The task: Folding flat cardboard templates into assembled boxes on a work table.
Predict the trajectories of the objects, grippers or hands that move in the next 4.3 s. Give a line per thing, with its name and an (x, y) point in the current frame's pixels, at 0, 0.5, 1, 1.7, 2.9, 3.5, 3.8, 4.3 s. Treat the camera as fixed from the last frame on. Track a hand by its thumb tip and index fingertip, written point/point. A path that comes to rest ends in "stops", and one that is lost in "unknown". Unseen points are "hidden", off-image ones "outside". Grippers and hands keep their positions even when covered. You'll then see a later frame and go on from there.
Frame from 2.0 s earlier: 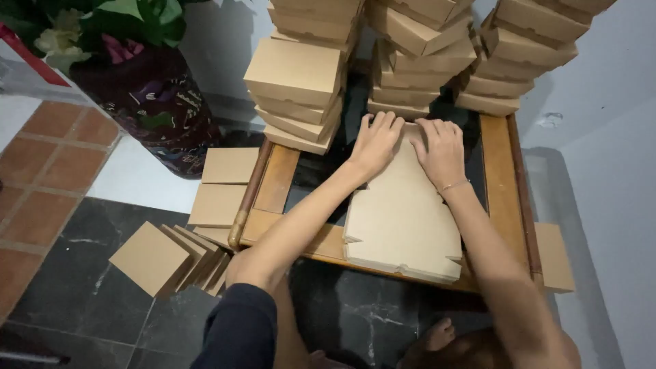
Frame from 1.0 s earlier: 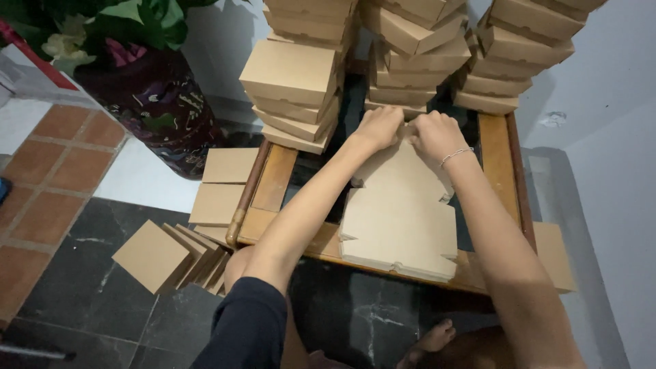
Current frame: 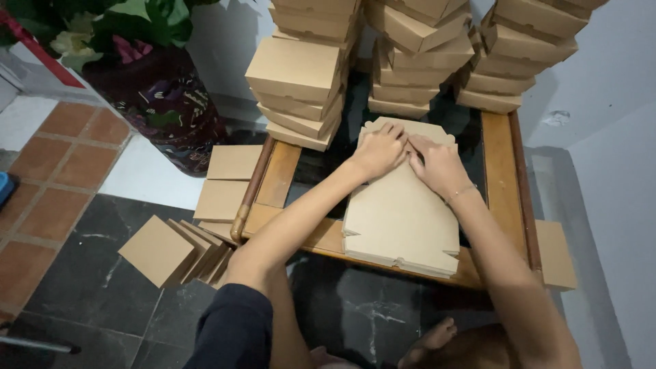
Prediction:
left hand: (405, 149)/(403, 144) (412, 161)/(406, 137) (440, 190)/(429, 151) (437, 193)/(431, 157) (426, 189)/(415, 179) (419, 183)/(415, 172) (434, 187)/(423, 155) (435, 188)/(426, 156)
right hand: (412, 153)/(407, 140) (411, 167)/(406, 149) (433, 143)/(439, 140) (428, 149)/(437, 146) (367, 141)/(382, 137) (358, 142)/(387, 127) (378, 141)/(407, 132) (418, 144)/(448, 136)

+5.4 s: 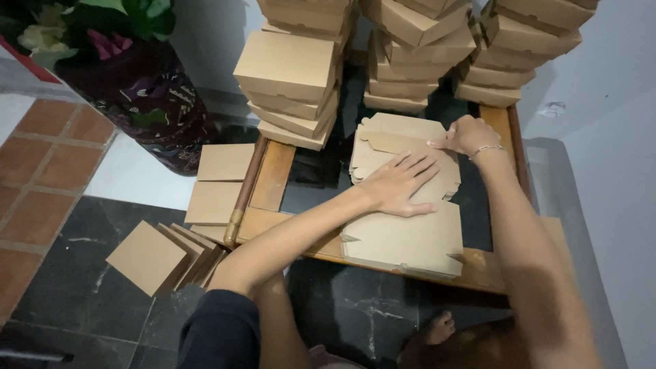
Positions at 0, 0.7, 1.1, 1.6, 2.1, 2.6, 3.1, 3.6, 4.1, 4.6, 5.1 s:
left hand: (436, 211)/(441, 167) (436, 211)/(435, 177) (440, 210)/(439, 171) (438, 214)/(440, 171) (438, 221)/(443, 179) (436, 221)/(441, 183) (441, 217)/(437, 185) (440, 218)/(441, 178) (439, 214)/(436, 187) (438, 214)/(433, 182) (441, 209)/(432, 183)
right hand: (429, 145)/(448, 143) (363, 136)/(386, 121) (395, 141)/(422, 124) (437, 151)/(461, 144) (431, 145)/(451, 138) (375, 133)/(387, 124) (366, 140)/(393, 123) (417, 145)/(457, 131) (411, 148)/(430, 132) (425, 119)/(421, 115) (420, 172)/(423, 155)

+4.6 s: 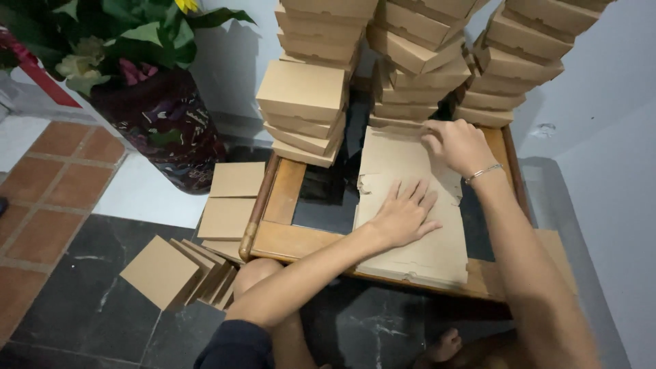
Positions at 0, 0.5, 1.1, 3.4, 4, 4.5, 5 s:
flat brown cardboard box template: (411, 203) (412, 215) (413, 219) stops
left hand: (441, 225)/(435, 194) (444, 219)/(434, 196) (445, 220)/(436, 196) (417, 196)/(417, 181) (417, 197)/(417, 181) (414, 184)/(413, 166) (413, 199)/(408, 171)
right hand: (425, 137)/(421, 133) (423, 185)/(425, 170) (404, 184)/(408, 178) unknown

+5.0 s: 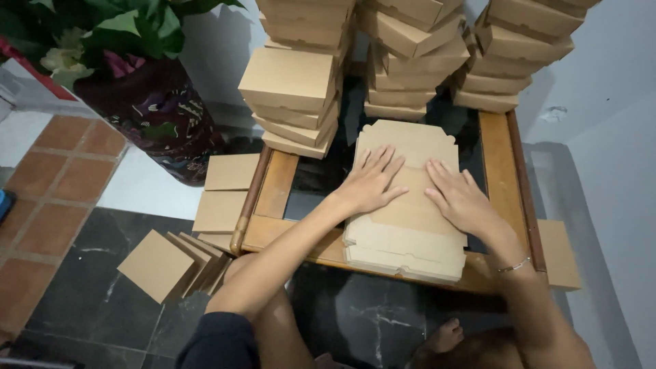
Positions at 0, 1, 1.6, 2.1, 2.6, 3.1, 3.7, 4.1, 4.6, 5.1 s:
left hand: (407, 189)/(403, 160) (431, 218)/(422, 179) (429, 230)/(426, 188) (427, 233)/(425, 199) (429, 232)/(427, 198) (430, 232)/(431, 191) (430, 234)/(428, 196) (431, 234)/(420, 206) (431, 232)/(431, 193) (430, 234)/(431, 194)
right hand: (425, 191)/(426, 165) (437, 173)/(449, 154) (428, 170)/(447, 133) (370, 161)/(384, 126) (375, 163)/(400, 115) (441, 172)/(480, 131) (396, 165)/(412, 124) (358, 165)/(376, 121) (418, 167)/(445, 126) (429, 169)/(449, 129)

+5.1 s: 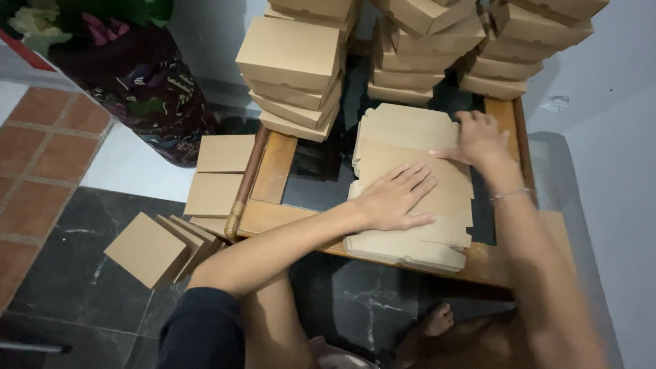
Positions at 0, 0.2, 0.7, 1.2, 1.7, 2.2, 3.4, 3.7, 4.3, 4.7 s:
left hand: (435, 222)/(436, 182) (436, 223)/(434, 184) (433, 220)/(431, 188) (406, 190)/(409, 159) (354, 171)/(386, 147) (389, 153)/(385, 147) (407, 139)/(417, 141) (432, 119)/(417, 138) (429, 136)/(426, 147) (427, 145)/(431, 147)
right hand: (433, 156)/(456, 114) (395, 150)/(412, 108) (363, 150)/(388, 103) (460, 161)/(491, 128) (476, 183)/(464, 159) (479, 143)/(488, 171) (400, 188)/(406, 163) (399, 186)/(406, 167) (398, 211)/(403, 187) (424, 255)/(425, 229)

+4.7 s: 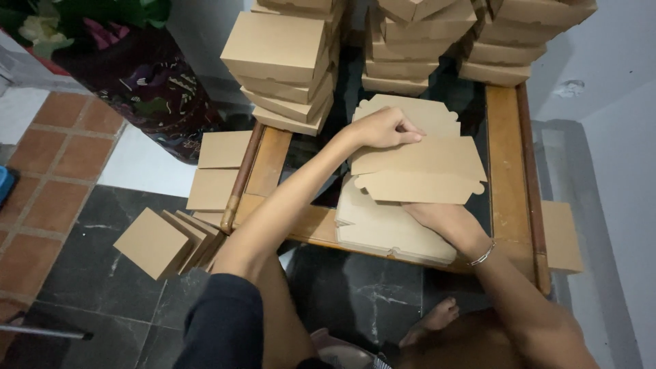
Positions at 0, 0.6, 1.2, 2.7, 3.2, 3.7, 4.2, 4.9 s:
flat brown cardboard box template: (412, 188) (413, 199) (402, 202) (406, 203) (404, 203) stops
left hand: (422, 138)/(428, 140) (413, 166)/(430, 157) (407, 179)/(425, 165) (416, 199)/(421, 168) (415, 202)/(417, 171) (415, 209)/(415, 171) (413, 209)/(414, 173) (417, 212)/(409, 180)
right hand: (421, 250)/(424, 224) (373, 274)/(379, 235) (425, 182)/(429, 150) (438, 159)/(443, 155) (439, 162)/(448, 157) (416, 156)/(428, 153) (393, 154)/(407, 148) (367, 151)/(389, 142)

